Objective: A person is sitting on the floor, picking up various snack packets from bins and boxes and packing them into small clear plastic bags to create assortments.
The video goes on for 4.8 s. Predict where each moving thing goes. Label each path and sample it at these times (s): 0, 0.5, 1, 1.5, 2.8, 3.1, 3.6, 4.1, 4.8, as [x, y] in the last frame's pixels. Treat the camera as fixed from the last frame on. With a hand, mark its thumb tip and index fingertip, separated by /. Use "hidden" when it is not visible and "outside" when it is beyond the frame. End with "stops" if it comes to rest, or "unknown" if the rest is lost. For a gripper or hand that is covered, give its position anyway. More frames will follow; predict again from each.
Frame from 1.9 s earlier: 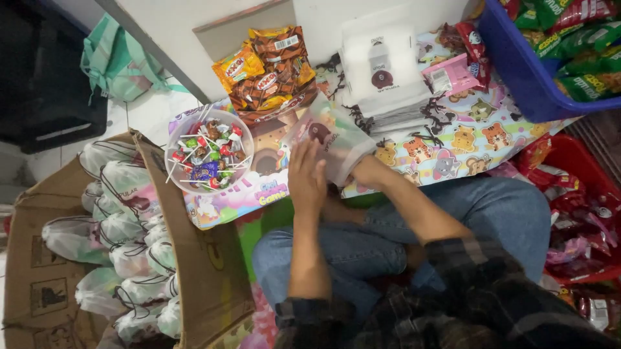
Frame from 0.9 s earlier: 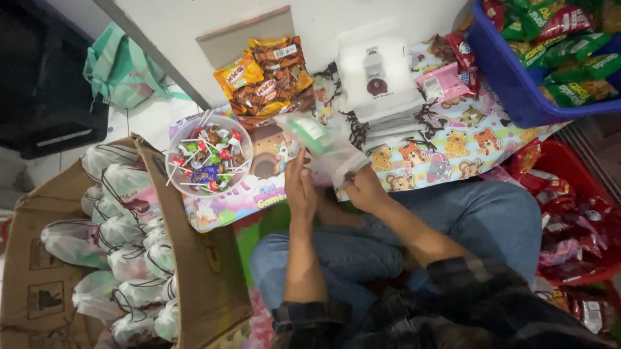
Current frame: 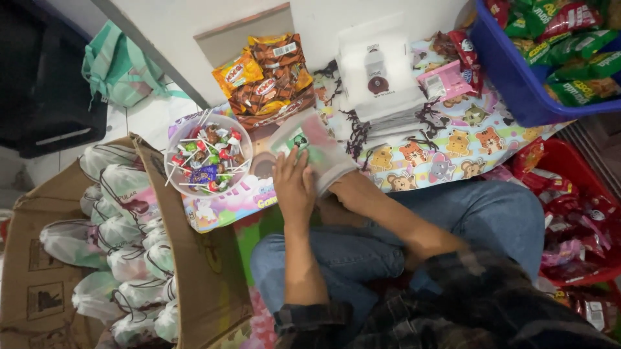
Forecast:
brown chocolate snack packet: [276, 51] [276, 51] [275, 55] [309, 172] [363, 201] [358, 184] [337, 162] hidden hidden
left hand: [308, 167]/[306, 151] [307, 169]/[300, 150] [291, 181]/[286, 161] [290, 169]/[305, 164] [333, 180]/[325, 159] [342, 189]/[336, 156] [328, 182]/[339, 160] [331, 183]/[340, 158] [337, 182]/[344, 161]
right hand: [323, 185]/[321, 189] [331, 81]/[321, 70] [313, 63]/[295, 48] [338, 196]/[320, 191] [380, 210]/[381, 209] [367, 192]/[368, 191] [347, 170]/[346, 175] [347, 170]/[348, 171] [339, 179]/[334, 162]

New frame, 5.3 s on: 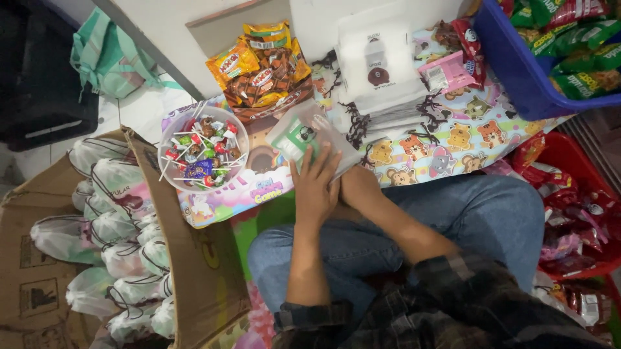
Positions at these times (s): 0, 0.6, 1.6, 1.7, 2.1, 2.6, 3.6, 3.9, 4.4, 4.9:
purple-wrapped lollipop: [198, 169] [198, 169] [198, 169] [198, 169] [262, 167] [320, 173] [347, 185] [323, 157] [310, 139] [304, 130]
left hand: [336, 176]/[342, 153] [343, 179]/[335, 150] [251, 182]/[256, 167] [249, 181]/[253, 165] [255, 174]/[269, 175] [326, 177]/[323, 176] [328, 187]/[330, 172] [333, 180]/[332, 176] [324, 178]/[327, 174] [326, 178]/[329, 176]
right hand: [337, 178]/[340, 182] [339, 182]/[342, 182] [229, 179]/[225, 185] [235, 177]/[229, 181] [300, 185]/[289, 177] [339, 189]/[339, 187] [365, 203]/[363, 202] [341, 179]/[339, 179] [327, 167]/[324, 170] [324, 170]/[322, 168]

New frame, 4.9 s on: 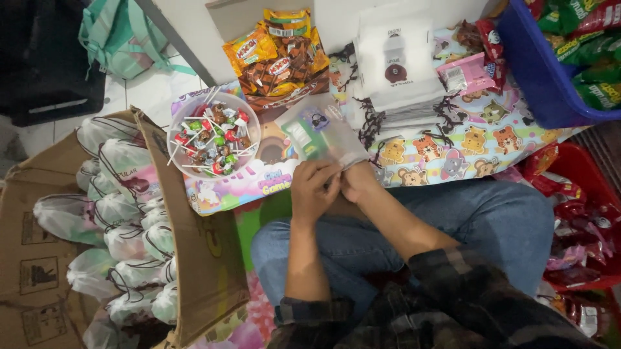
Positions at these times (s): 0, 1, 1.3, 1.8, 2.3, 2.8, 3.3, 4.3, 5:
frosted drawstring bag with snacks: [322, 133] [320, 143] [323, 146] [325, 146] [326, 145] [328, 146] [331, 151] [349, 173] [128, 191]
purple-wrapped lollipop: [318, 120] [313, 125] [318, 130] [321, 131] [327, 134] [334, 138] hidden hidden hidden
left hand: [340, 170]/[343, 168] [313, 180]/[315, 184] [305, 192]/[305, 186] [300, 203]/[301, 200] [280, 205]/[282, 203] [311, 177]/[336, 147] [323, 175]/[332, 130] [353, 186]/[331, 150] [145, 206]/[128, 191]
right hand: [335, 162]/[333, 160] [363, 164]/[368, 150] [370, 173]/[369, 156] [389, 164]/[384, 160] [416, 154]/[409, 151] [352, 174]/[348, 168] [340, 162]/[330, 154] [352, 144]/[350, 124] [379, 140]/[375, 125]

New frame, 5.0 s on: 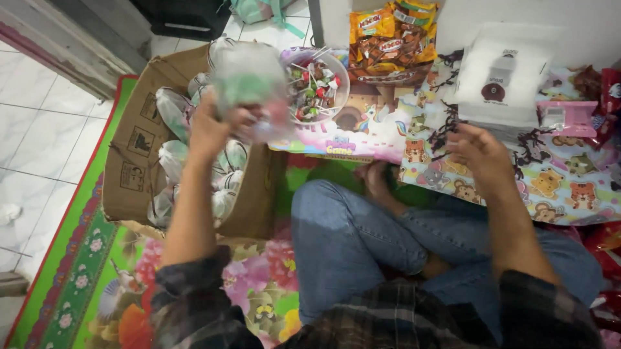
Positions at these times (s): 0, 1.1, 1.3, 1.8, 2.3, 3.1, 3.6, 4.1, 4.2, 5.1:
frosted drawstring bag with snacks: [250, 92] [228, 107] [237, 98] stops
frosted drawstring bag with bear print: [496, 85] [496, 85] [496, 85] [498, 89] [492, 98] [446, 136] [449, 130] [433, 120] stops
left hand: [251, 112]/[243, 96] [225, 120]/[222, 118] [214, 119]/[188, 80] [342, 56]/[340, 14] [446, 148]/[459, 136] [436, 171]/[438, 170] [435, 168]/[435, 165] [425, 162]/[425, 160] [421, 158]/[421, 157] [423, 154]/[423, 149]
right hand: [458, 142]/[459, 128] [473, 157]/[471, 145] [478, 158]/[478, 146] [487, 134]/[490, 119] [484, 137]/[481, 136] [448, 174]/[447, 177] [430, 178]/[431, 173] [408, 176]/[413, 172] [404, 172]/[408, 171] outside

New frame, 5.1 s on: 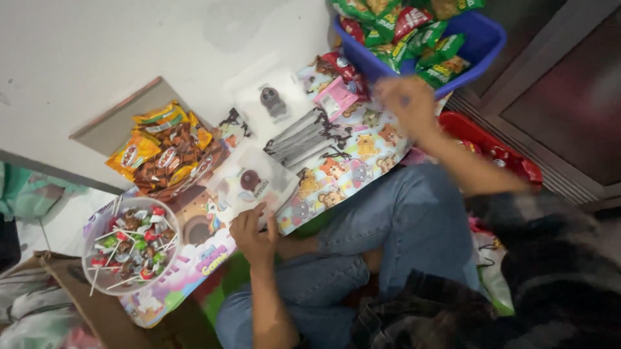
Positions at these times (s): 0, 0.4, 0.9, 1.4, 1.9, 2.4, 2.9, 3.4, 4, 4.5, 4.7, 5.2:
green Garuda Rosta packet: hidden outside [426, 32] [347, 130] [292, 208] [288, 206] [297, 210] [319, 204] [311, 212] [309, 212] [306, 200] [280, 191]
left hand: [269, 211]/[266, 206] [270, 214]/[268, 205] [269, 212]/[267, 205] [276, 201]/[276, 194] [265, 208]/[263, 205] [257, 208]/[259, 207] [271, 206]/[269, 206] [278, 217]/[269, 208] [275, 211]/[274, 208] [260, 206]/[259, 202] [279, 206]/[278, 205] [286, 208]/[283, 205]
right hand: [382, 94]/[381, 89] outside [449, 40]/[448, 22] [368, 126]/[374, 123] [313, 191]/[311, 190] [306, 184]/[303, 184] [317, 202]/[318, 199] [342, 200]/[345, 199] [331, 207]/[333, 204] [329, 207]/[330, 205] [321, 197]/[324, 195] [302, 206]/[297, 199]

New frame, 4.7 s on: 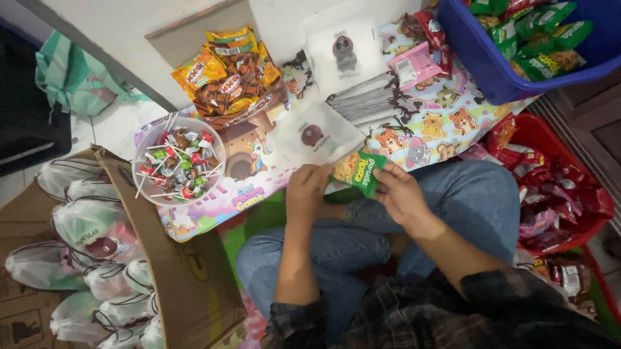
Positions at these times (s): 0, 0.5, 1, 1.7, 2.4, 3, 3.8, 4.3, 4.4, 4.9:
green Garuda Rosta packet: [358, 170] [336, 154] [324, 133] [321, 129] [311, 131] [318, 130] stops
red snack packet: hidden hidden hidden hidden hidden hidden hidden [546, 167] [538, 161] [436, 182]
left hand: [330, 169]/[329, 167] [336, 172]/[334, 168] [341, 178]/[338, 178] [331, 174]/[335, 169] [349, 181]/[349, 170] [389, 173]/[396, 165] [403, 177]/[415, 172] [414, 182]/[427, 177] [423, 183]/[438, 177] [407, 164]/[410, 166]
right hand: [372, 171]/[376, 170] [352, 175]/[349, 166] [338, 167]/[334, 153] [342, 164]/[337, 153] [541, 149]/[540, 146] [530, 156]/[533, 155] [545, 183]/[561, 176] [554, 168]/[556, 170] [555, 165]/[557, 161] [455, 175]/[458, 178]

